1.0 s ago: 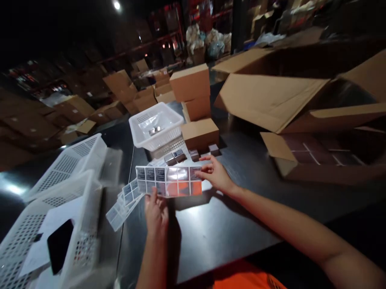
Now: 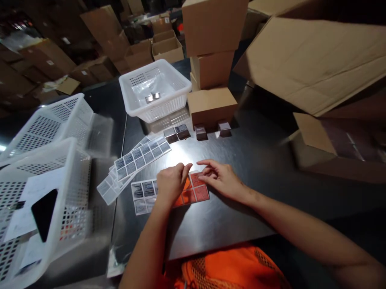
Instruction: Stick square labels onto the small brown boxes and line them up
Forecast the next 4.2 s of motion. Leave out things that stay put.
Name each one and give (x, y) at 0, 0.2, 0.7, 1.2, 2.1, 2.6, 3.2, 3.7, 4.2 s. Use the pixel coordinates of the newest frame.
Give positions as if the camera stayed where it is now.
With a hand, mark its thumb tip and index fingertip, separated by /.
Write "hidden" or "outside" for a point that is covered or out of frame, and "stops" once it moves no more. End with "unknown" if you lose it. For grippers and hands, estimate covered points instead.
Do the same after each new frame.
sheet of square labels: (176, 195) (175, 198) (164, 194) (164, 192) (170, 189) (170, 189) (170, 189) (170, 189) (180, 193)
small brown box: (201, 132) (201, 132) (201, 135) (206, 171) (209, 177) (209, 177) (209, 177) (206, 176) (178, 158)
square printed label: hidden (194, 182) (202, 156) (209, 130) (211, 176) (210, 176) (210, 176) (208, 175) (178, 156)
square printed label: hidden (199, 196) (198, 206) (197, 215) (207, 209) (207, 209) (207, 209) (207, 209) (199, 195)
left hand: (185, 166)/(180, 174) (186, 166)/(180, 175) (188, 167)/(189, 172) (199, 179)/(201, 159) (207, 181)/(202, 165) (207, 181)/(203, 165) (207, 181)/(203, 165) (210, 181)/(201, 163) (185, 162)/(173, 152)
right hand: (199, 175)/(194, 167) (199, 180)/(196, 182) (202, 141)/(192, 131) (205, 160)/(211, 135) (215, 174)/(219, 152) (215, 172)/(220, 153) (215, 172)/(220, 154) (213, 167)/(223, 150) (199, 195)/(194, 182)

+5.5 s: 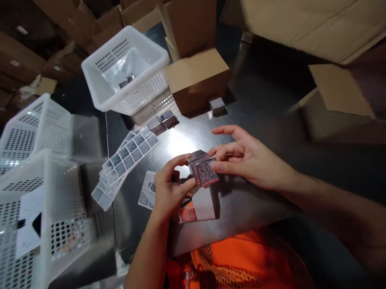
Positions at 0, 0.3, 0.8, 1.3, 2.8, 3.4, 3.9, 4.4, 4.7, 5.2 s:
sheet of square labels: (184, 202) (184, 202) (184, 202) (184, 202) hidden hidden (201, 199) (177, 201) (174, 199) (175, 207)
small brown box: (202, 168) (202, 166) (202, 167) (202, 166) outside outside outside hidden hidden hidden
square printed label: hidden hidden hidden hidden hidden hidden hidden (195, 175) (194, 177) (148, 102)
square printed label: hidden hidden hidden hidden hidden hidden hidden (203, 192) (199, 192) (197, 202)
right hand: (210, 166)/(211, 134) (208, 166)/(213, 135) (208, 167)/(213, 137) (206, 166)/(216, 136) outside outside outside (192, 173)/(185, 161) (195, 174)/(191, 172) (175, 141)/(161, 124)

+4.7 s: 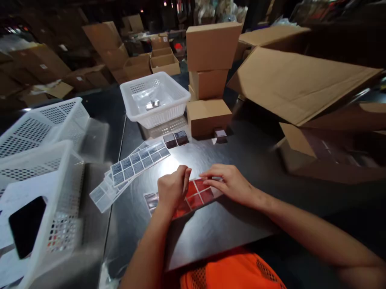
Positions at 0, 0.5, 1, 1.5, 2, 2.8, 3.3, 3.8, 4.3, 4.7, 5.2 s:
sheet of square labels: (188, 197) (183, 209) (205, 213) (205, 213) (205, 213) (205, 213) (205, 213) (205, 213) (188, 200) (204, 196) (223, 213)
small brown box: (181, 137) (181, 137) (186, 144) (199, 176) (205, 180) (206, 180) (206, 181) (178, 167) (177, 163) (181, 166) (203, 179)
square printed label: (202, 184) (185, 122) (185, 119) (223, 138) (211, 177) (210, 177) (210, 178) (183, 164) (180, 161) (185, 163) (201, 177)
square printed label: (207, 196) (202, 208) (217, 213) (217, 213) (217, 213) (217, 213) (217, 213) (217, 213) (204, 189) (220, 184) (211, 177)
left hand: (186, 169)/(185, 173) (182, 168)/(180, 174) (183, 167)/(175, 157) (206, 184)/(199, 165) (205, 187)/(201, 169) (208, 188)/(203, 168) (209, 187)/(204, 169) (194, 174)/(178, 155) (186, 170)/(172, 154) (195, 173)/(179, 156) (215, 185)/(196, 168)
right hand: (204, 181)/(200, 179) (195, 151)/(190, 137) (190, 150)/(186, 119) (229, 163)/(237, 148) (218, 174)/(216, 152) (216, 175)/(219, 154) (215, 176)/(219, 155) (211, 209)/(202, 182) (204, 186)/(201, 182) (224, 176)/(229, 176) (218, 171)/(218, 155)

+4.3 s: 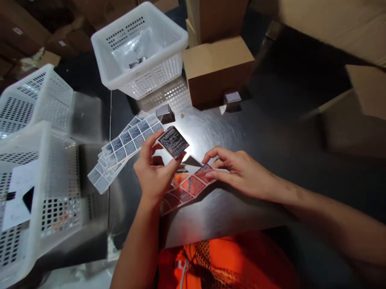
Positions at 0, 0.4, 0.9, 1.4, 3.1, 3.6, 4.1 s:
sheet of square labels: (186, 186) (203, 187) (228, 206) stops
small brown box: (173, 142) (180, 144) (212, 159) (212, 161) hidden hidden outside
square printed label: (173, 141) (179, 144) (199, 164) (200, 165) hidden hidden hidden
square printed label: (206, 173) (226, 174) (215, 161) (214, 163) hidden hidden hidden
left hand: (182, 152)/(161, 132) (192, 156)/(172, 134) (219, 175)/(195, 150) (216, 173)/(195, 151) unknown
right hand: (205, 173)/(201, 167) (232, 168)/(241, 168) (224, 158)/(226, 130) (223, 161)/(226, 133) unknown

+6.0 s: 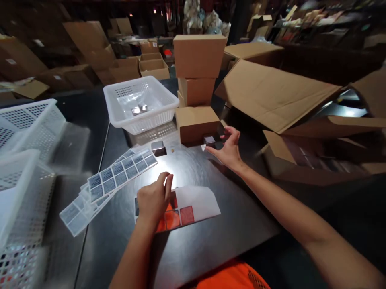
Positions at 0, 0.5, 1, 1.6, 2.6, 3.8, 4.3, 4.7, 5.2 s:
sheet of square labels: (180, 208) (205, 239) (205, 239) (205, 239) (205, 239) (192, 203) (219, 232) stops
small brown box: (209, 142) (203, 168) (204, 200) (199, 194) (198, 195) (169, 173) (194, 190) stops
square printed label: (221, 128) (215, 138) (208, 150) (203, 192) (201, 192) (171, 171) hidden hidden hidden
square printed label: (187, 214) (202, 236) (202, 236) (202, 236) (202, 236) (208, 212) (204, 190) (200, 192) (200, 191)
left hand: (167, 178)/(164, 177) (184, 185)/(177, 168) (201, 203)/(204, 186) (194, 199)/(197, 182) (199, 198)/(198, 182) (176, 182)/(168, 166) (193, 198)/(188, 178) stops
right hand: (207, 146)/(223, 127) (208, 162)/(219, 145) (207, 186)/(210, 153) (208, 190)/(207, 168) (204, 188)/(207, 168) (218, 205)/(221, 210) (210, 185)/(212, 164) stops

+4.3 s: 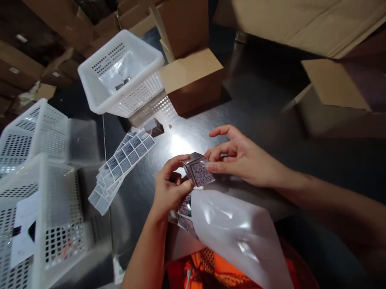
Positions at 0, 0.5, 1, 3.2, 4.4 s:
sheet of square labels: (220, 226) (220, 226) (220, 226) (220, 226) (179, 190)
left hand: (194, 180)/(187, 158) (195, 181)/(190, 159) (196, 180)/(190, 158) (168, 162)/(165, 150) (156, 156)/(157, 154)

